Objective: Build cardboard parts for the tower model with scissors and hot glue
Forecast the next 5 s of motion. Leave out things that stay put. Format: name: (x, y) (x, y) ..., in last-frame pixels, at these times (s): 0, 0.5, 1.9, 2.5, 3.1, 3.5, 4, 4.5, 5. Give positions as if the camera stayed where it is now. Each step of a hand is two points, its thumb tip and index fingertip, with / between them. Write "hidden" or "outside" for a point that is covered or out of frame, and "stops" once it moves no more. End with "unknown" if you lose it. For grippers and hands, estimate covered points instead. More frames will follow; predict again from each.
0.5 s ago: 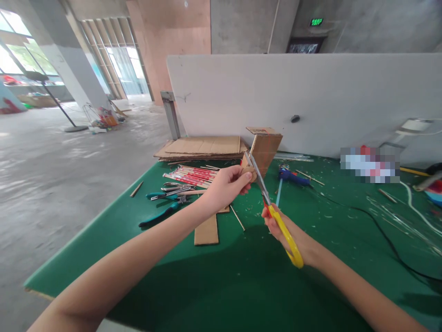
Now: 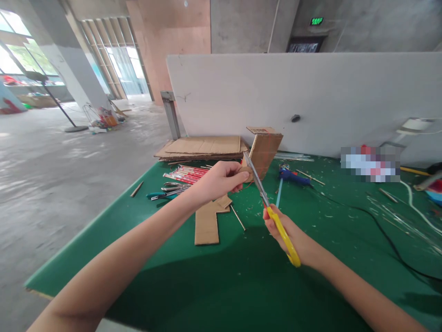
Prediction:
right hand: (265, 216)/(263, 219) (265, 220)/(259, 218) (259, 218)/(262, 222) (261, 222)/(259, 217) (259, 220)/(262, 222) (259, 226)/(259, 222) (259, 217)/(263, 221) (265, 221)/(261, 219) (263, 218)/(261, 218)

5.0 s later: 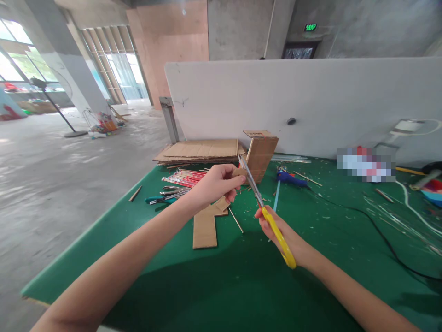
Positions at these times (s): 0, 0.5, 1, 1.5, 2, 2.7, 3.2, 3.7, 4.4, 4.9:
left hand: (246, 179)/(236, 184) (247, 176)/(239, 185) (248, 177)/(242, 182) (247, 179)/(239, 188) (244, 173)/(240, 185) (243, 168)/(239, 172) (244, 171)/(239, 175) (243, 171)/(237, 175) (242, 173)/(237, 176) (238, 172)/(238, 176)

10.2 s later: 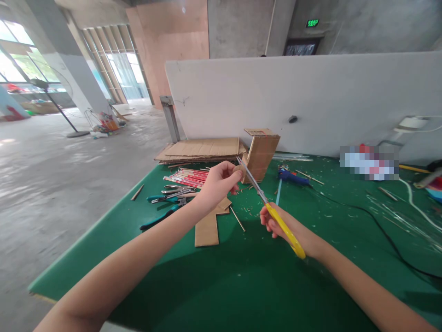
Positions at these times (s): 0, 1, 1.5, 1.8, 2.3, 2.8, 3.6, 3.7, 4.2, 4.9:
left hand: (244, 172)/(237, 177) (243, 173)/(237, 178) (239, 176)/(236, 181) (238, 177)/(233, 182) (236, 178)/(234, 183) (234, 178)/(232, 182) (242, 167)/(236, 169) (242, 166)/(237, 171) (244, 169)/(236, 175) (246, 172)/(237, 180)
right hand: (264, 219)/(263, 219) (262, 214)/(267, 220) (261, 209)/(267, 220) (261, 216)/(269, 222) (259, 218)/(270, 223) (258, 220)/(268, 222) (260, 221)/(265, 218) (259, 221)/(264, 218) (262, 216)/(261, 215) (262, 214)/(260, 213)

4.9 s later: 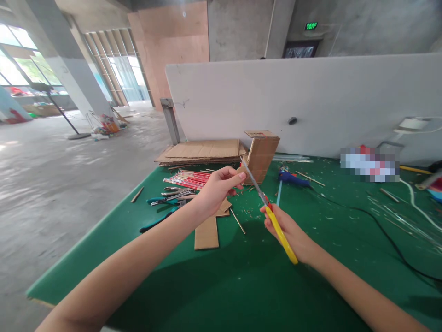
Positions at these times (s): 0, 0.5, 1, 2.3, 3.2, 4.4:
right hand: (262, 217)/(261, 215) (259, 219)/(264, 220) (260, 217)/(262, 218) (259, 218)/(266, 225) (262, 226)/(262, 223) (261, 220)/(265, 225)

